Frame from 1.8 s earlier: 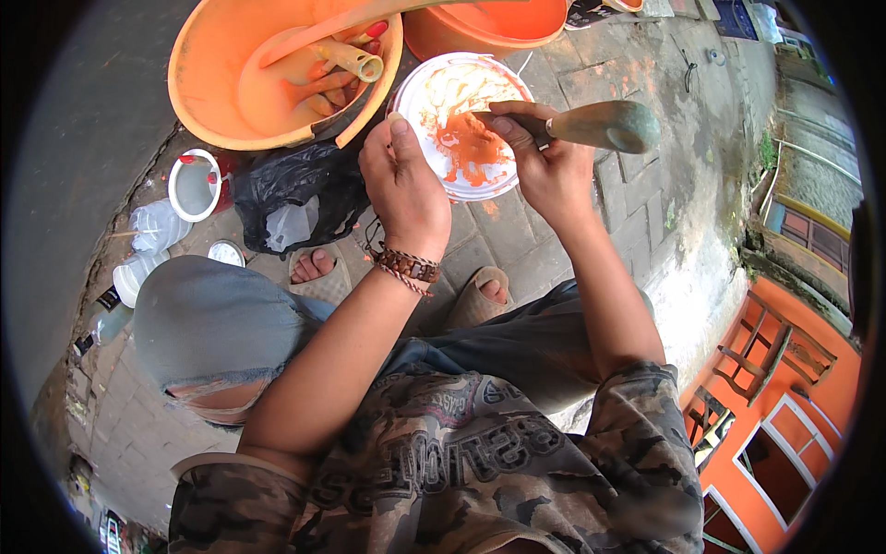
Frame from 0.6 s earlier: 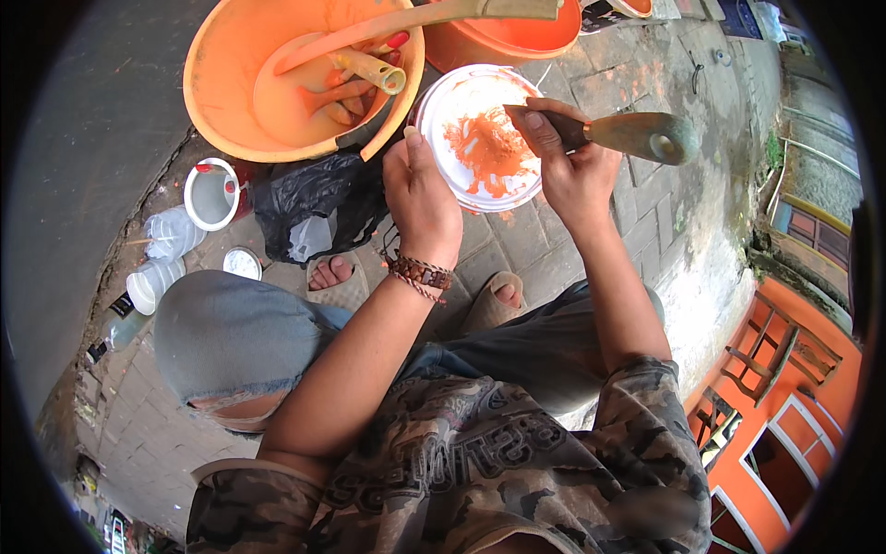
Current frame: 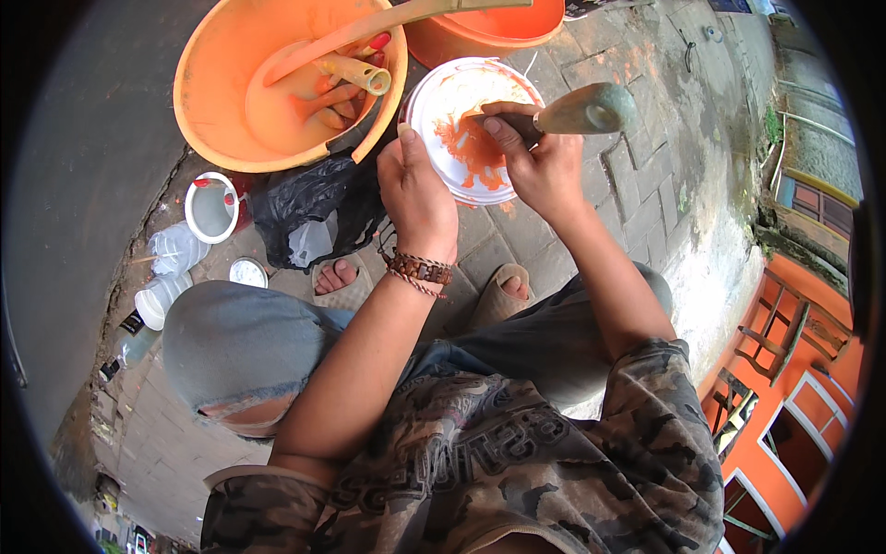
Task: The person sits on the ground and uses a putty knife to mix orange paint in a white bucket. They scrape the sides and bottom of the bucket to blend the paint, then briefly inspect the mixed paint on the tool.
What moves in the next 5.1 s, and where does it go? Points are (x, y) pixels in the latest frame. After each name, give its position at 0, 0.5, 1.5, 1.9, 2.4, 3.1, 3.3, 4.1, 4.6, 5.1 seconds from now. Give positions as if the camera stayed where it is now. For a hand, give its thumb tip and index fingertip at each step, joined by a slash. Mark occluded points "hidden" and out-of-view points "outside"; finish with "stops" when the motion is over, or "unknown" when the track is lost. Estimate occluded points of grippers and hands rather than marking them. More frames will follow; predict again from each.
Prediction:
putty knife with wooden handle: (540, 120) (526, 131) (522, 159) (567, 152) (546, 146) (582, 142) (556, 144) (598, 121) (588, 120) (581, 129)
left hand: (404, 122)/(435, 131) (405, 123)/(432, 134) (437, 126)/(438, 130) (451, 129)/(427, 133) (449, 128)/(435, 132) (426, 124)/(462, 125) (409, 125)/(456, 125) (421, 120)/(461, 126) (426, 118)/(451, 125) (436, 123)/(424, 129)
right hand: (494, 124)/(496, 114) (493, 119)/(485, 103) (489, 142)/(479, 130) (516, 137)/(506, 129) (500, 138)/(498, 123) (529, 127)/(532, 115) (496, 135)/(499, 122) (562, 97)/(549, 97) (572, 101)/(556, 97) (562, 111)/(548, 113)

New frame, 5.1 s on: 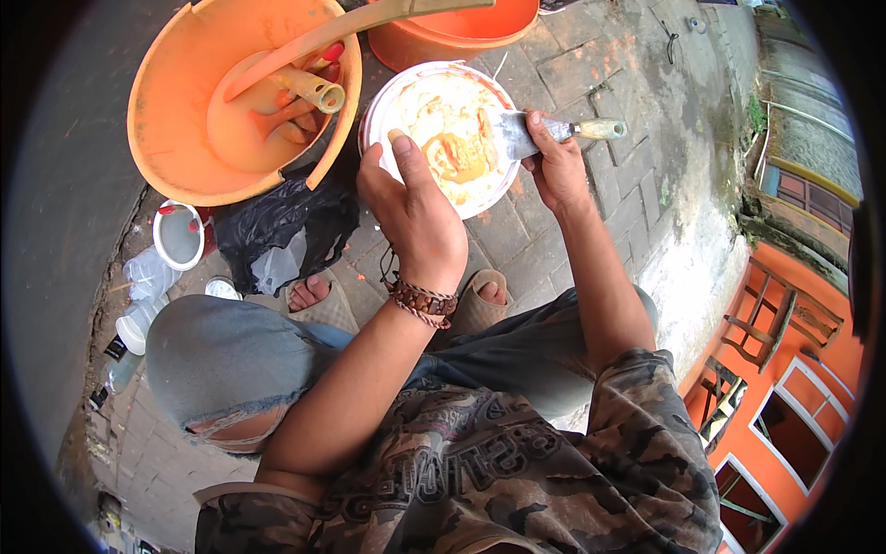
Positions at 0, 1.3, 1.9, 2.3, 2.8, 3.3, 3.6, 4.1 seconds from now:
putty knife with wooden handle: (554, 132) (548, 222) (566, 153) (559, 152) (556, 156) (564, 151) (610, 151) (544, 242)
left hand: (392, 140)/(385, 142) (418, 132)/(387, 138) (403, 131)/(391, 132) (412, 126)/(390, 131) unknown
right hand: (533, 114)/(518, 116) (524, 218)/(514, 180) (559, 133)/(543, 121) (559, 132)/(541, 123) (537, 139)/(526, 130) (543, 132)/(534, 123) (586, 129)/(568, 110) (514, 232)/(508, 191)

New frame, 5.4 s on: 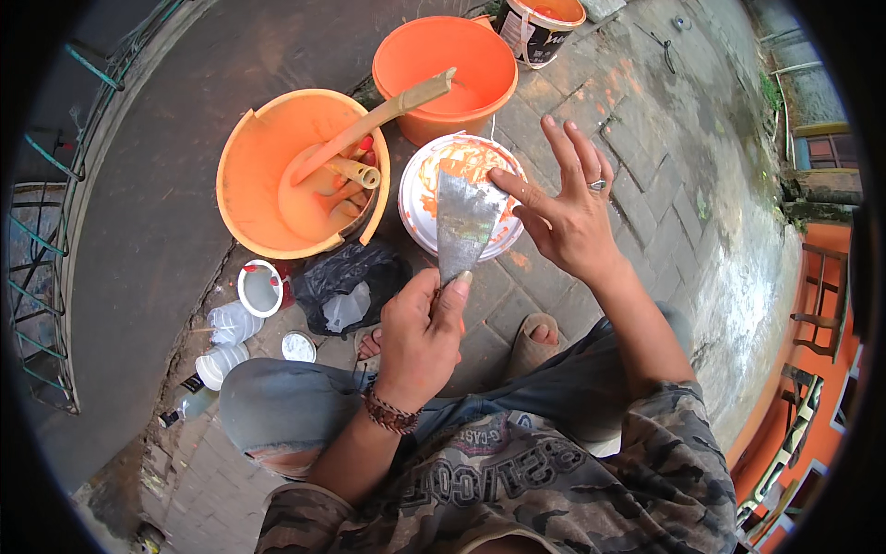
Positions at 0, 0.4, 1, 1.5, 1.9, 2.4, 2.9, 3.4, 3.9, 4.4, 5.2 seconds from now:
putty knife with wooden handle: (457, 256) (454, 256) (449, 261) (459, 259) (461, 262) (456, 252) (470, 233) (481, 239) (481, 246) (477, 241) (478, 231)
left hand: (462, 279)/(465, 297) (458, 279)/(452, 299) (455, 277)/(448, 290) (455, 285)/(447, 299) (460, 285)/(447, 298) (457, 277)/(442, 292) (461, 263)/(454, 268) (465, 262)/(473, 282) (467, 265)/(476, 288) (462, 264)/(476, 288) (466, 250)/(481, 276)
right hand: (525, 208)/(496, 178) (527, 213)/(490, 169) (509, 219)/(459, 194) (539, 207)/(487, 169) (523, 227)/(461, 194) (550, 194)/(509, 151) (595, 137)/(528, 131) (574, 137)/(502, 145) (527, 170)/(508, 161) (466, 229)/(506, 178) (549, 171)/(500, 166)

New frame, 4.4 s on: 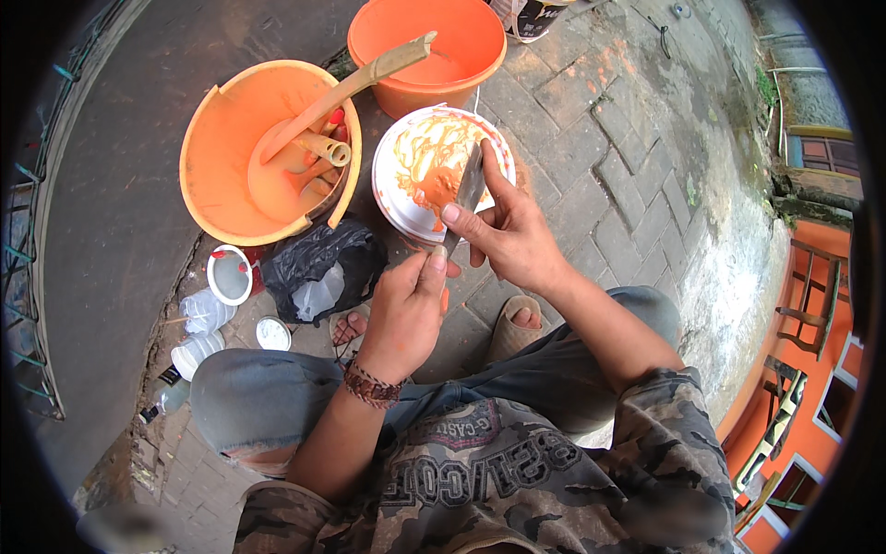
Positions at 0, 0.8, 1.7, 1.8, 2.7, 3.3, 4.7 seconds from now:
putty knife with wooden handle: (457, 224) (458, 214) (462, 216) (462, 214) (468, 197) (465, 203) (450, 213)
left hand: (440, 250)/(455, 276) (444, 235)/(461, 263) (450, 232)/(468, 263) (449, 233)/(470, 264) (457, 241)/(467, 268) (460, 247)/(464, 254) (434, 239)/(453, 263)
right hand: (445, 212)/(491, 155) (539, 150)/(485, 142) (575, 140)/(490, 140) (570, 142)/(489, 144) (446, 207)/(498, 165) (445, 212)/(485, 140) (450, 197)/(502, 154)

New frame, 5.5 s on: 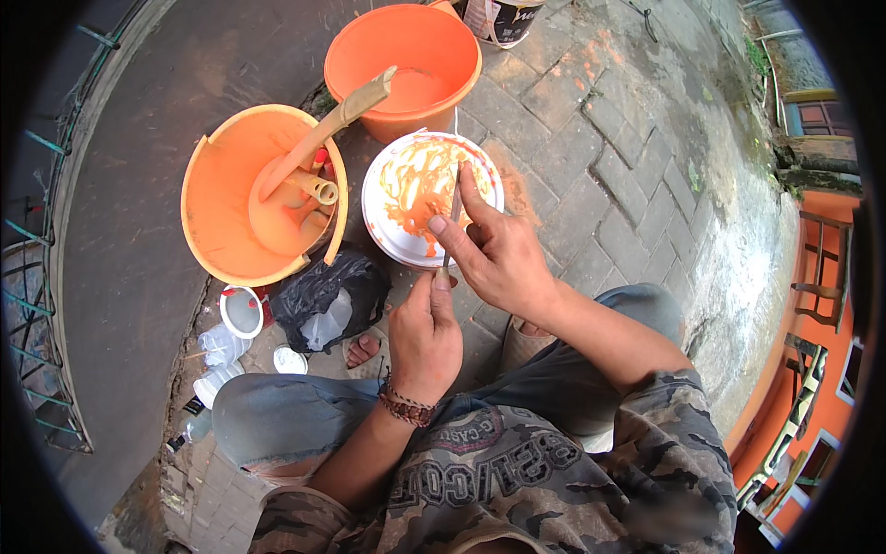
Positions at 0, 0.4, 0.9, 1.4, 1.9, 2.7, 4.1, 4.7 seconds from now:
putty knife with wooden handle: (450, 238) (445, 229) (449, 235) (437, 247) (532, 269) (513, 254) (520, 254) (513, 238)
left hand: (442, 275)/(448, 278) (432, 269)/(442, 279) (437, 275)/(443, 278) (447, 270)/(434, 271) (509, 325)/(486, 324) (526, 362)/(506, 334) (533, 377)/(512, 358) (539, 370)/(516, 366)
right hand: (435, 228)/(467, 174) (432, 237)/(491, 151) (434, 235)/(476, 169) (489, 211)/(477, 215) (532, 251)/(523, 271) (509, 238)/(517, 267) (511, 245)/(526, 270) (501, 227)/(518, 253)

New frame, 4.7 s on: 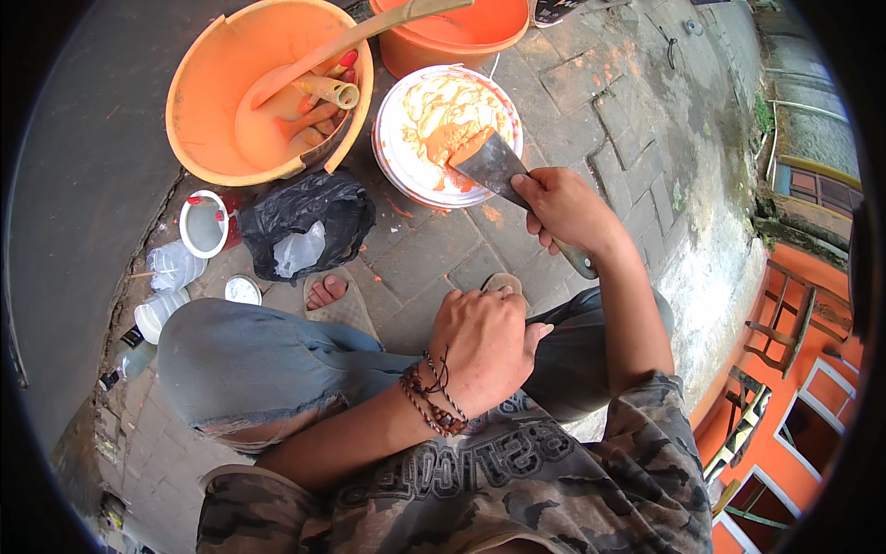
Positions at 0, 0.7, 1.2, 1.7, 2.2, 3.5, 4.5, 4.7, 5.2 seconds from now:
putty knife with wooden handle: (526, 194) (498, 191) (513, 184) (534, 190) (522, 184) (540, 196) (522, 151) stops
left hand: (539, 330)/(513, 323) (543, 341)/(514, 326) (546, 345)/(511, 346) (557, 343)/(523, 337) (559, 348)/(539, 292) (555, 342)/(526, 331) (554, 357)/(519, 342) (546, 358)/(510, 346) (535, 350)/(498, 329)
right hand: (518, 180)/(525, 211) (491, 169)/(510, 208) (514, 165)/(507, 201) (535, 163)/(529, 209) (527, 166)/(533, 206) (539, 182)/(553, 211) (553, 168)/(518, 142) (551, 169)/(522, 144) (559, 164)/(519, 133)

